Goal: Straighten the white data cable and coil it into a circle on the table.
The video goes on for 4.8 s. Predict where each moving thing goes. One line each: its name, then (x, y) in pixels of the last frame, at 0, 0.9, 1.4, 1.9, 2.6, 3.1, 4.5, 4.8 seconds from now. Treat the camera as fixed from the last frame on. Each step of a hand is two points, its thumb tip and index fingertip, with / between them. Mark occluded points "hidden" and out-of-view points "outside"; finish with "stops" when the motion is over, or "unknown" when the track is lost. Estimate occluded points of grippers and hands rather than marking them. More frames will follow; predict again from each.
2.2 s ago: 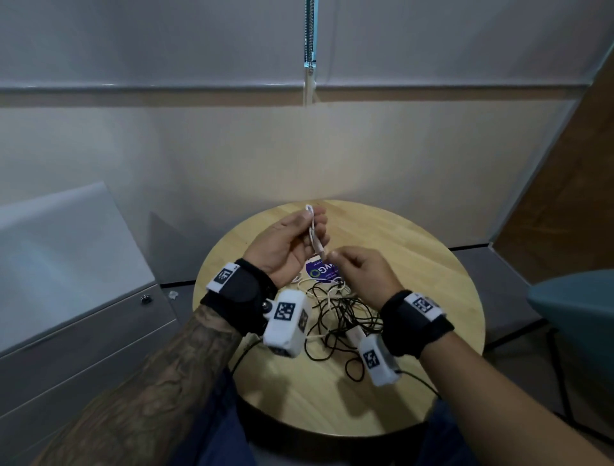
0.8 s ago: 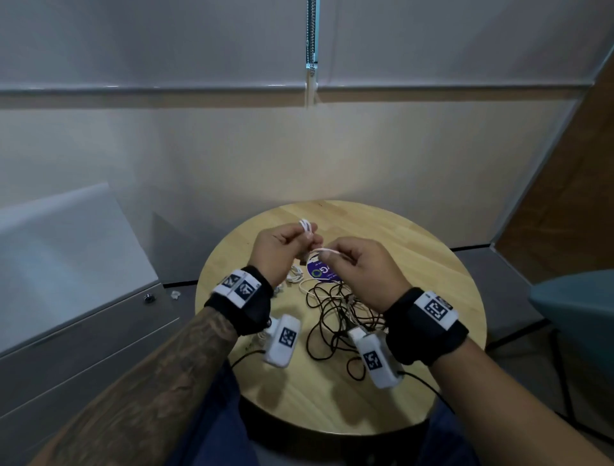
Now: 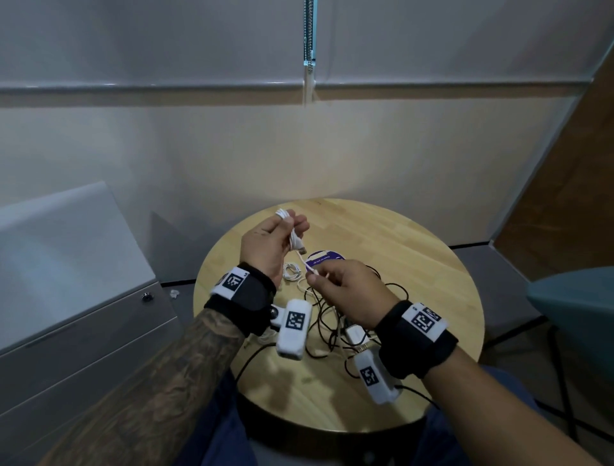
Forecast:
white USB cable: (293, 233) (285, 222) (324, 245) (315, 255) (316, 273) (314, 276) (318, 272) (319, 274)
left hand: (291, 221)/(297, 215) (272, 202)/(283, 201) (319, 243)/(325, 257) (310, 236)/(317, 255) (316, 266)/(319, 278) (315, 273)/(316, 280) (319, 269)/(316, 272) (322, 273)/(325, 271)
right hand: (310, 273)/(315, 288) (319, 285)/(317, 298) (341, 234)/(338, 237) (322, 258)/(325, 268) (337, 267)/(333, 267) (332, 281)/(331, 274) (323, 271)/(321, 264) (327, 271)/(323, 266)

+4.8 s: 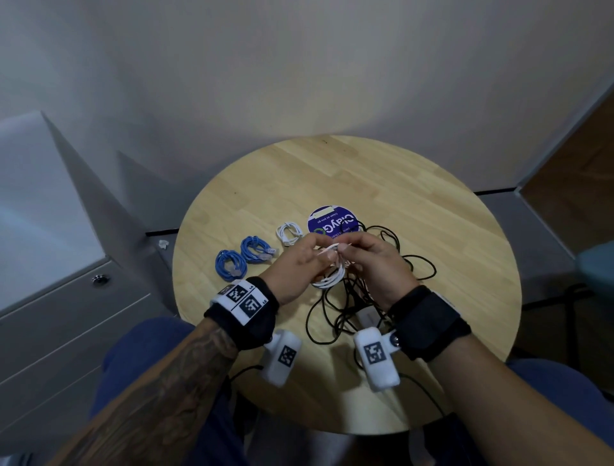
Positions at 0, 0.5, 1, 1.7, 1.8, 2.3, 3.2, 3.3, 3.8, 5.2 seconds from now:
white USB cable: (330, 267) (326, 267) (329, 269) (327, 253) (323, 253) (298, 264) (298, 281) (298, 283) (298, 293) (298, 293)
off-white USB cable: (432, 294) (432, 294) (432, 294) (432, 294) (432, 294) (432, 294) (362, 247) (370, 236) (435, 154) (547, 69)
left hand: (331, 251)/(336, 247) (335, 262)/(337, 252) (334, 252)/(333, 255) (316, 244)/(323, 241) (313, 242)/(322, 243) (291, 252)/(292, 255) (326, 239)/(322, 241) (340, 222)/(336, 226) (392, 144)/(394, 147) (385, 238)/(400, 235)
right hand: (338, 248)/(333, 243) (335, 248)/(333, 239) (345, 241)/(337, 239) (330, 257)/(331, 255) (327, 258)/(325, 258) (328, 278)/(334, 277) (349, 275)/(360, 277) (352, 279)/(365, 280) (405, 202)/(424, 184) outside/(469, 58)

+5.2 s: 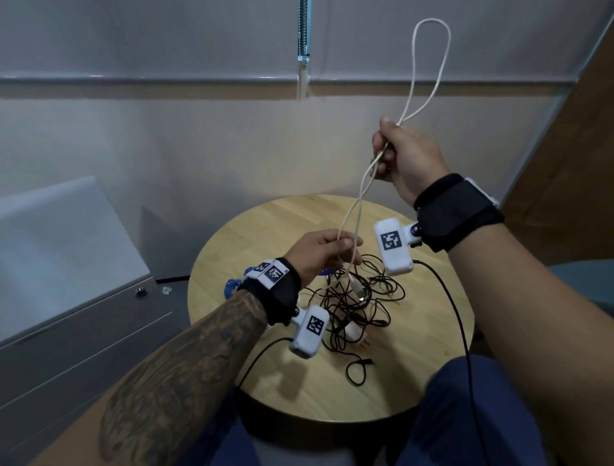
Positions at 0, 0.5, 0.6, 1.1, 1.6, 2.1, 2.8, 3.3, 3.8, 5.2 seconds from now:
off-white USB cable: (389, 149) (380, 211) (379, 228) (329, 228) (303, 248) (321, 250) (298, 245) (322, 254) (297, 249) (318, 254)
left hand: (350, 245)/(360, 243) (291, 224)/(299, 231) (290, 222)/(300, 231) (317, 239)/(320, 258) (290, 214)/(303, 219) (315, 243)/(324, 260) (287, 229)/(296, 224) (320, 261)/(335, 265) (293, 243)/(302, 239) (314, 249)/(330, 255)
right hand: (381, 119)/(376, 144) (375, 214)/(382, 221) (373, 227)/(386, 232) (338, 223)/(335, 226) (306, 277)/(300, 278) (325, 250)/(322, 261) (309, 284)/(303, 288) (333, 241)/(327, 242) (300, 284)/(316, 299) (333, 238)/(324, 246)

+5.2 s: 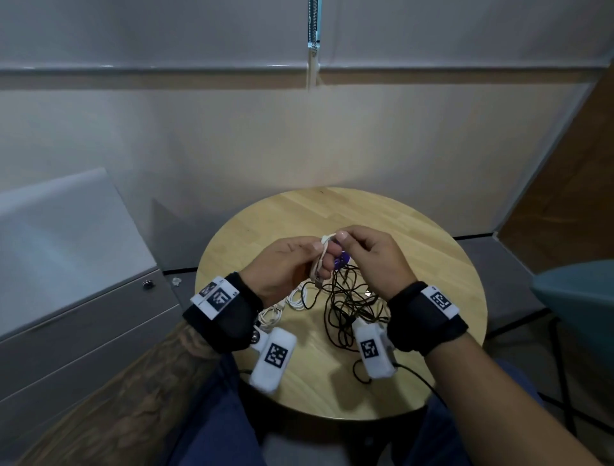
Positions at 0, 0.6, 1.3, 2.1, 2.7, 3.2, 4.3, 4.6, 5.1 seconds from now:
off-white USB cable: (323, 252) (303, 250) (316, 261) (317, 281) (329, 266) (310, 253) (320, 253) (324, 252) (324, 257)
left hand: (321, 245)/(337, 252) (302, 237)/(312, 240) (311, 237)/(305, 258) (323, 255)/(322, 278) (326, 250)/(323, 272) (304, 226)/(299, 249) (307, 229)/(313, 255) (313, 237)/(325, 243) (319, 244)/(325, 246)
right hand: (340, 234)/(331, 242) (318, 274)/(325, 283) (323, 253)/(318, 256) (327, 275)/(340, 281) (329, 271)/(335, 273) (334, 257)/(330, 252) (304, 273)/(315, 234) (323, 245)/(325, 236) (335, 239)/(329, 237)

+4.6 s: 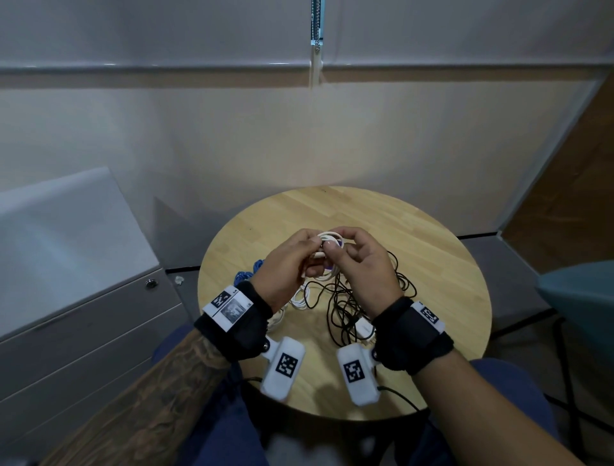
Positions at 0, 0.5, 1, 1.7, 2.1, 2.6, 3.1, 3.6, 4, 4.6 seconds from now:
off-white USB cable: (328, 252) (328, 256) (323, 264) (332, 245) (336, 240) (335, 261) (320, 270) (322, 273) (320, 268) (265, 244)
left hand: (317, 236)/(329, 242) (323, 244)/(329, 246) (330, 250)/(326, 267) (324, 231)/(339, 234) (333, 221)/(341, 219) (336, 244)/(347, 233) (321, 250)/(317, 261) (321, 266)/(319, 266) (314, 258)/(316, 259) (260, 236)/(261, 241)
right hand: (327, 244)/(328, 236) (339, 239)/(333, 237) (334, 243)/(329, 240) (371, 200)/(371, 203) (360, 236)/(346, 228) (338, 248)/(336, 257) (328, 261)/(327, 271) (331, 264)/(325, 266) (331, 263)/(323, 259) (332, 288)/(332, 286)

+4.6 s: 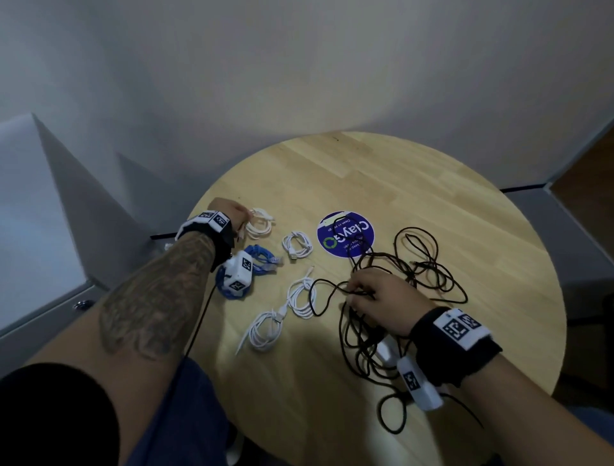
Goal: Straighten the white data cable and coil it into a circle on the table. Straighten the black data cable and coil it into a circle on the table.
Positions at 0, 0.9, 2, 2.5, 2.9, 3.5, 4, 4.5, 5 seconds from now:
black data cable: (376, 307) (379, 308) (376, 306) (325, 286) (348, 291) (314, 275) (358, 293) (312, 274) (350, 291)
left hand: (250, 213)/(252, 218) (354, 335)/(350, 328) (356, 277)/(359, 301) (300, 239)/(311, 233) (342, 267)/(354, 273) (298, 246)/(308, 236) (350, 284)/(368, 301) (296, 250)/(307, 244) (334, 269)/(345, 282)
right hand: (348, 297)/(348, 291) (385, 347)/(392, 327) (386, 257)/(383, 260) (334, 311)/(322, 302) (364, 275)/(360, 282) (331, 313)/(328, 323) (376, 269)/(370, 268) (341, 314)/(341, 319) (370, 278)/(359, 277)

